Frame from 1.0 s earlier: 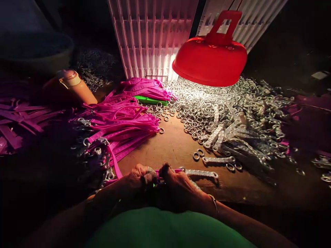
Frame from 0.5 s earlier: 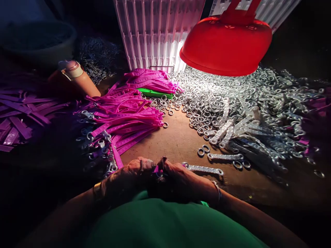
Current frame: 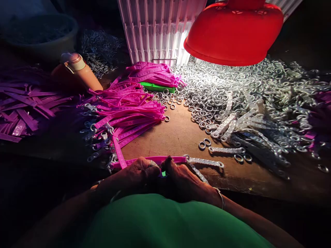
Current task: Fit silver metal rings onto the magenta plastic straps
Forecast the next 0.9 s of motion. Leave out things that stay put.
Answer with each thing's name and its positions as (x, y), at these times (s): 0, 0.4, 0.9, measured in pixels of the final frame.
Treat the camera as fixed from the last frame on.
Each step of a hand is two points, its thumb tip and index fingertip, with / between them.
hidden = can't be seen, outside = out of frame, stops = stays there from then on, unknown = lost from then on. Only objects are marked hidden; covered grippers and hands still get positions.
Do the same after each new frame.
magenta plastic strap: (160, 169) (162, 164) (161, 159)
left hand: (163, 168)/(152, 181) (163, 164)/(161, 179) (168, 163)/(154, 166)
right hand: (163, 178)/(157, 172) (163, 172)/(165, 166) (164, 167)/(167, 167)

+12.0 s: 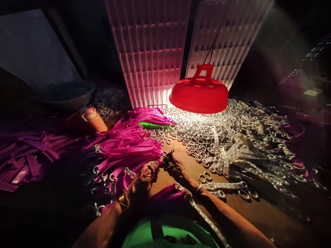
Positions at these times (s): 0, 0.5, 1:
right hand: (164, 162)/(165, 161) (164, 162)/(165, 162) (162, 167)/(160, 166)

